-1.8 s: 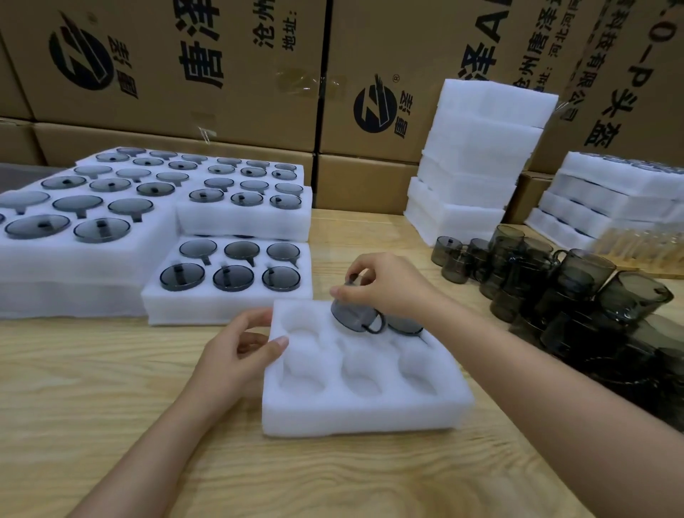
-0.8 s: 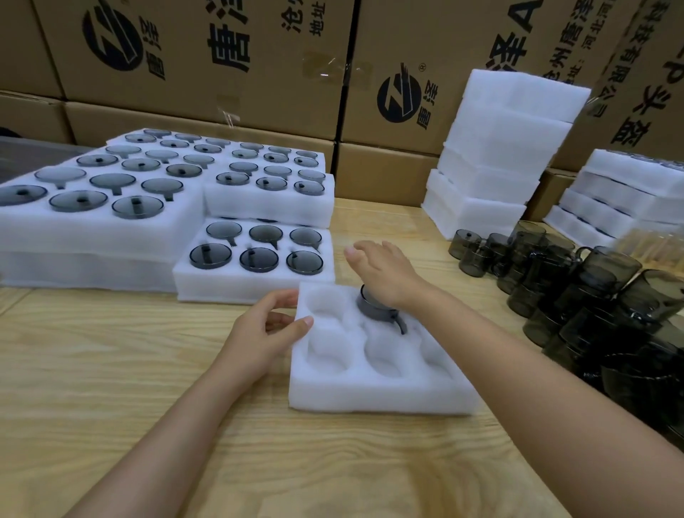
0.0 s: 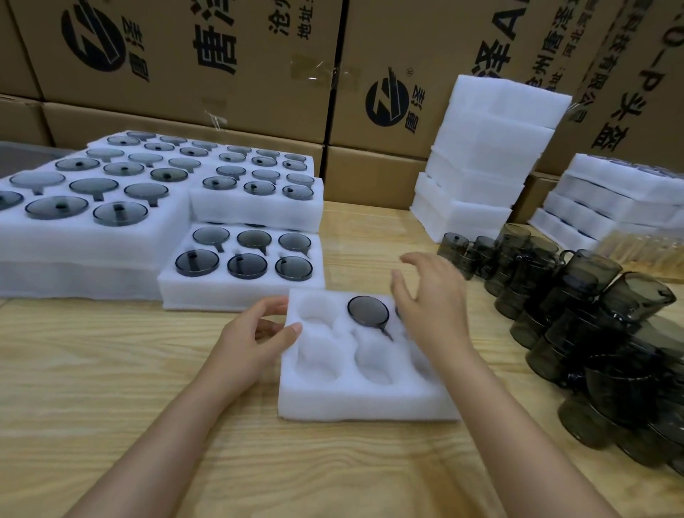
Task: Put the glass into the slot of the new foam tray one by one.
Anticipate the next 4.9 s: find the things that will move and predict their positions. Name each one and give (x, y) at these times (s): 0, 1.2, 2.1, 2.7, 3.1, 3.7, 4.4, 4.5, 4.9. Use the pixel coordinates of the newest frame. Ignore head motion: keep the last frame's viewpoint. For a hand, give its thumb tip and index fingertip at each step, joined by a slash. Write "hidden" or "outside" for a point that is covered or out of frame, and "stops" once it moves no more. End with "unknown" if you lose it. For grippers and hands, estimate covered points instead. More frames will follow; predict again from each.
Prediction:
white foam tray: (369, 356) (375, 356) (374, 358) (370, 360) (373, 361) (393, 378) (390, 376) (389, 373) (384, 366)
smoky glass cup: hidden (441, 253) (324, 299) (309, 298) hidden hidden (317, 323) stops
left hand: (297, 327)/(296, 302) (296, 327)/(297, 304) (298, 325)/(296, 304) (297, 325)/(294, 302) (294, 327)/(300, 310) (285, 323)/(294, 325) (304, 342)/(307, 309) (302, 343)/(306, 308) (299, 339)/(303, 309)
right hand: (397, 269)/(402, 256) (424, 241)/(430, 219) (313, 297)/(308, 298) (303, 309)/(294, 288) (274, 306)/(281, 287) (280, 281)/(288, 306) (390, 246)/(376, 252) (428, 242)/(419, 243) (456, 264)/(464, 250)

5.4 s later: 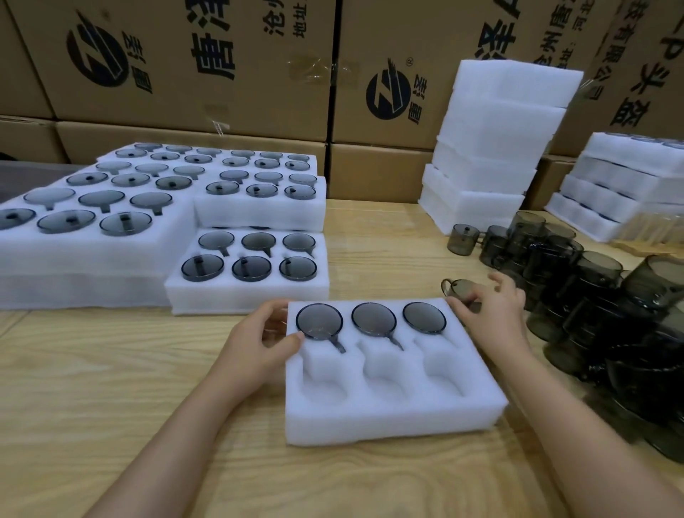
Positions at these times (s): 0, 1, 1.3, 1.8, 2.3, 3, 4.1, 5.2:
white foam tray: (389, 371) (381, 374) (382, 373) (384, 367) (384, 367) (384, 367) (381, 364) (373, 362)
smoky glass cup: (464, 296) (459, 363) (455, 358) (455, 368) stops
smoky glass cup: (644, 393) (644, 393) (644, 393) (644, 393) (644, 393) (644, 393) (646, 374) (383, 349)
left hand: (301, 339)/(305, 307) (314, 347)/(308, 302) (316, 349)/(311, 303) (318, 321)/(311, 273) (479, 365)/(442, 300) (461, 372)/(443, 307) (305, 342)/(294, 298) (301, 329)/(292, 299)
right hand: (449, 299)/(459, 311) (446, 357)/(424, 319) (426, 368)/(410, 330) (450, 302)/(429, 303) (415, 321)/(430, 288) (465, 323)/(466, 295) (597, 357)/(645, 370) (354, 356)/(404, 361)

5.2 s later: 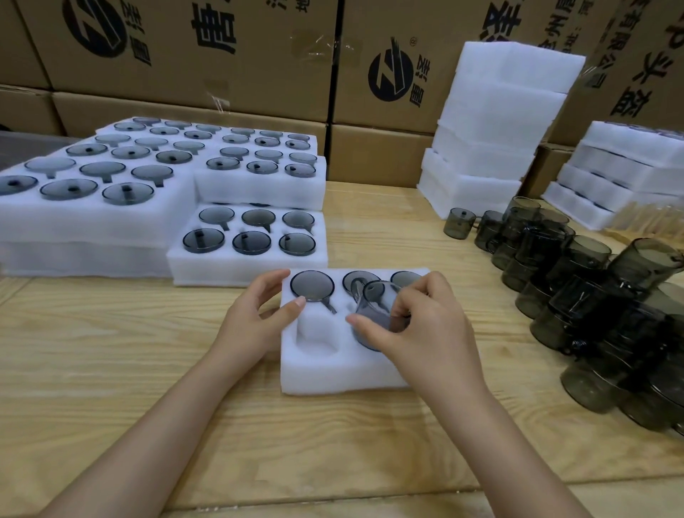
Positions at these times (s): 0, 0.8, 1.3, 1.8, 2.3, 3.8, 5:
smoky glass cup: (378, 315) (379, 318) (381, 333) stops
smoky glass cup: hidden hidden hidden hidden hidden (384, 310) (318, 322)
left hand: (300, 300)/(292, 272) (302, 302)/(296, 268) (366, 274)/(366, 270) (362, 283)/(352, 265) (281, 235)/(284, 217) (313, 286)/(320, 259) (289, 289)/(308, 278)
right hand: (351, 323)/(398, 329) (348, 338)/(394, 328) (383, 270)/(389, 255) (378, 278)/(385, 264) (452, 268)/(441, 250) (392, 299)/(415, 320) (279, 330)/(291, 296)

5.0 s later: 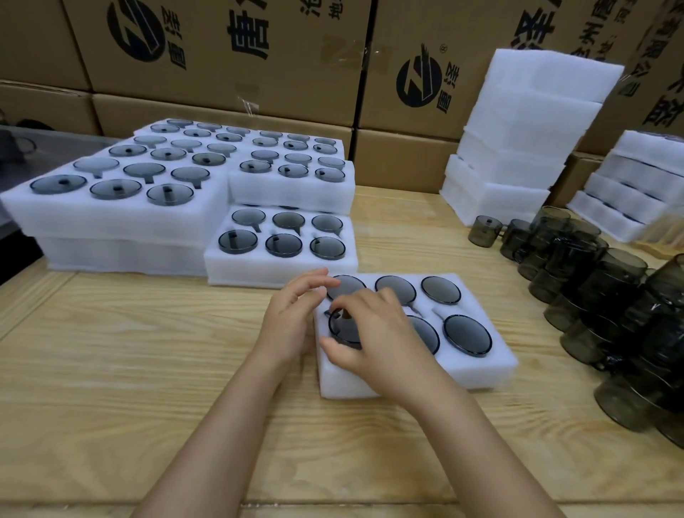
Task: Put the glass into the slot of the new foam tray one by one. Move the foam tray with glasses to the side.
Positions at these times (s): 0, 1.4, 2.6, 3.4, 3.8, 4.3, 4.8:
white foam tray: (408, 334) (404, 336) (321, 213) (281, 216) stops
smoky glass cup: (348, 327) (242, 200) stops
left hand: (322, 293)/(341, 283) (339, 323)/(331, 267) (211, 166)/(213, 158) (370, 289)/(378, 260) unknown
right hand: (315, 333)/(325, 300) (426, 282)/(437, 259) (387, 208)/(384, 187) (396, 179)/(405, 165) unknown

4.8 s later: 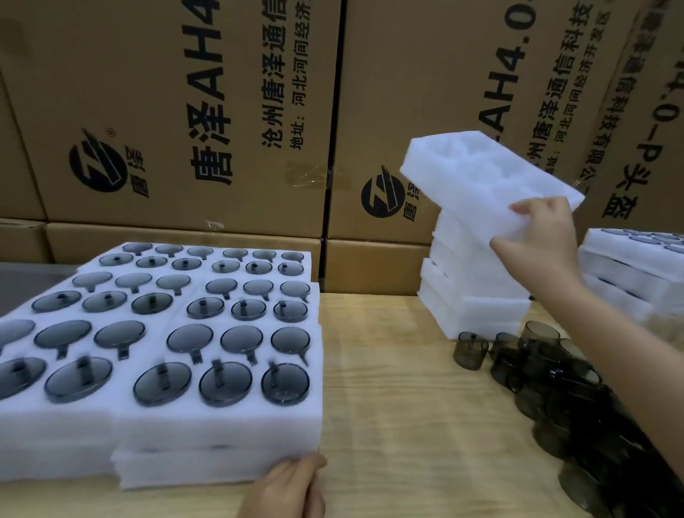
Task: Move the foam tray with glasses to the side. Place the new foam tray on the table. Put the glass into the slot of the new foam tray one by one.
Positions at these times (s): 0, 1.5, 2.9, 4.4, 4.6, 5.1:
smoky glass cup: (470, 350) (470, 350) (446, 427) (426, 490) (423, 488) (427, 503)

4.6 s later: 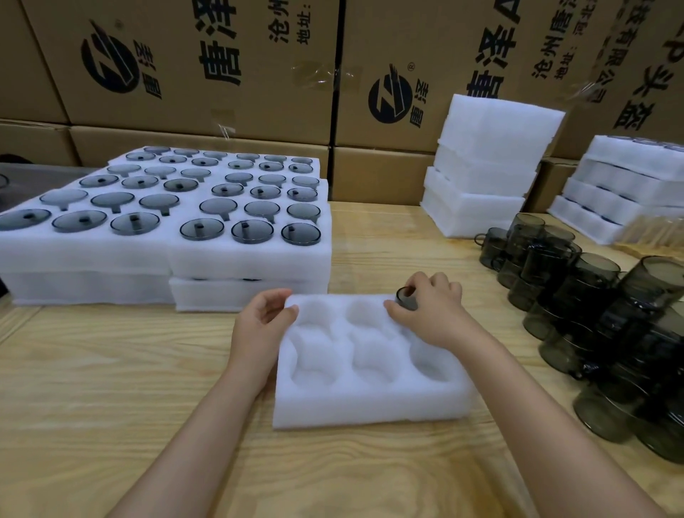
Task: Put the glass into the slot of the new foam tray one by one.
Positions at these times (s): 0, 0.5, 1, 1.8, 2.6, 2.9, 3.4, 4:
smoky glass cup: hidden hidden hidden (531, 261) (378, 288) (370, 295) (359, 298) hidden
left hand: (293, 308)/(291, 294) (294, 307)/(292, 294) (294, 307)/(293, 294) (294, 307)/(293, 294) (295, 306)/(292, 294) (295, 307)/(293, 294) (295, 306)/(291, 293) (369, 326)/(373, 292)
right hand: (385, 301)/(405, 293) (380, 284)/(380, 268) (491, 253)/(509, 234) (529, 258)/(528, 267) (364, 277)/(375, 293) (349, 280)/(384, 270) (344, 291)/(371, 283) (369, 298)/(370, 277)

